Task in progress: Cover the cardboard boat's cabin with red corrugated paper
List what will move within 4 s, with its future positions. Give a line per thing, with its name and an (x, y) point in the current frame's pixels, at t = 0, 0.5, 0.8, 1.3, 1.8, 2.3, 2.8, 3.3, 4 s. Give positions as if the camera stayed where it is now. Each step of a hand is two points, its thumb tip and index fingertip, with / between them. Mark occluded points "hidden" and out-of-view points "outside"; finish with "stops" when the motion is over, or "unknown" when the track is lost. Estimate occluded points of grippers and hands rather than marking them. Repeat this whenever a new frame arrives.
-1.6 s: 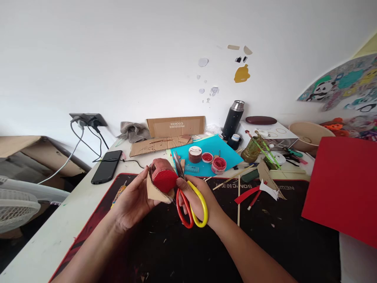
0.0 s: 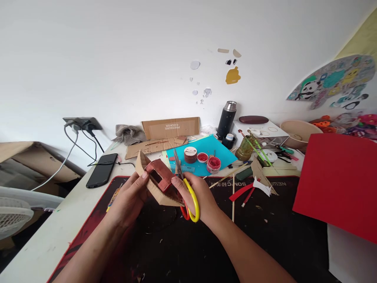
cardboard boat with red cabin: (159, 181) (147, 178) (153, 192) (146, 199) (139, 207) (152, 176) (143, 169) (139, 172) (132, 176)
scissors with red and yellow handles: (186, 189) (185, 186) (186, 186) (190, 184) (190, 185) (197, 180) (194, 181) (185, 188) (179, 196)
left hand: (151, 171)/(154, 164) (135, 174)/(140, 163) (146, 174)/(156, 169) unknown
right hand: (169, 176)/(181, 189) (176, 170)/(180, 186) (169, 178)/(172, 176) (175, 170)/(176, 173) (174, 171)/(180, 181) (185, 164)/(191, 178) (186, 163)/(185, 176) (183, 172)/(171, 175) (162, 189)/(169, 193)

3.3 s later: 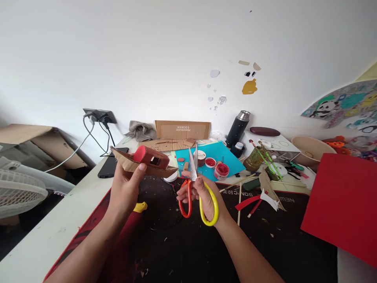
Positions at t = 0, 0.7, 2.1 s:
cardboard boat with red cabin: (155, 168) (149, 171) (157, 178)
scissors with red and yellow handles: (196, 189) (189, 197) (187, 198)
right hand: (198, 174)/(181, 175) (174, 187)/(177, 193) (171, 189)/(178, 196)

